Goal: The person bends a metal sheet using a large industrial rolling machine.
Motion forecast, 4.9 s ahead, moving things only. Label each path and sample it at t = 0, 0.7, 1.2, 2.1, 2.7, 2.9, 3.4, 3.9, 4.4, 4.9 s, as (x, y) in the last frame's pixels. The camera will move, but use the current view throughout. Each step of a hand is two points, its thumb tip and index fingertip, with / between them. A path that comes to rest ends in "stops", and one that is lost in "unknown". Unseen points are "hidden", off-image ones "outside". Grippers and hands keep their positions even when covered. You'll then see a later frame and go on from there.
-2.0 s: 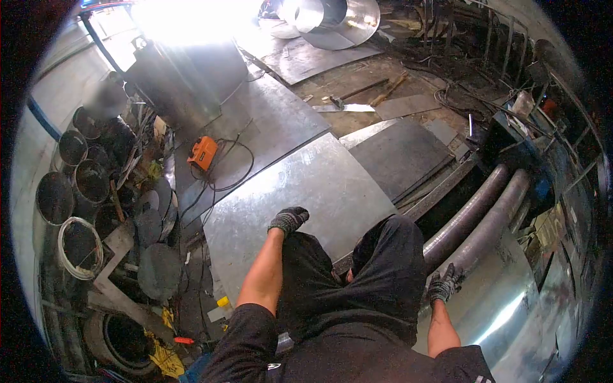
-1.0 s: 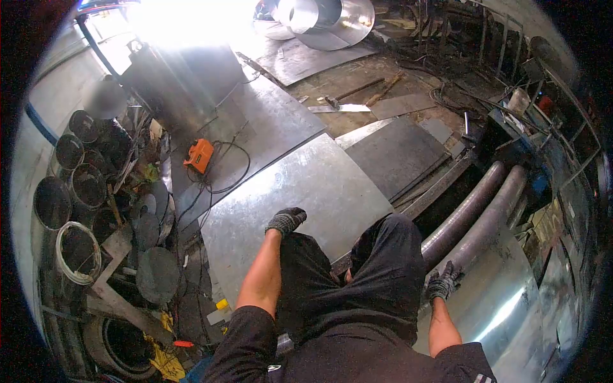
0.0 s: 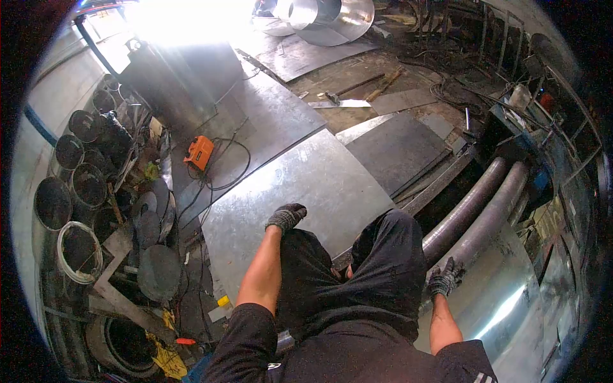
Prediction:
right hand: (437, 269)/(453, 257) (437, 269)/(452, 258) (438, 269)/(452, 258) (437, 269)/(450, 257) (431, 273)/(438, 264) stops

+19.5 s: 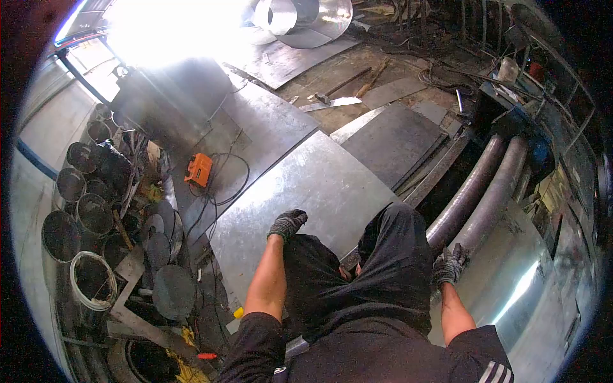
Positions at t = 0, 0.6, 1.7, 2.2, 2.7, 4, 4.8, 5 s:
right hand: (439, 259)/(444, 252) (438, 261)/(442, 254) (442, 257)/(448, 246) (440, 258)/(446, 248) (439, 257)/(447, 249) (446, 262)/(465, 251) unknown

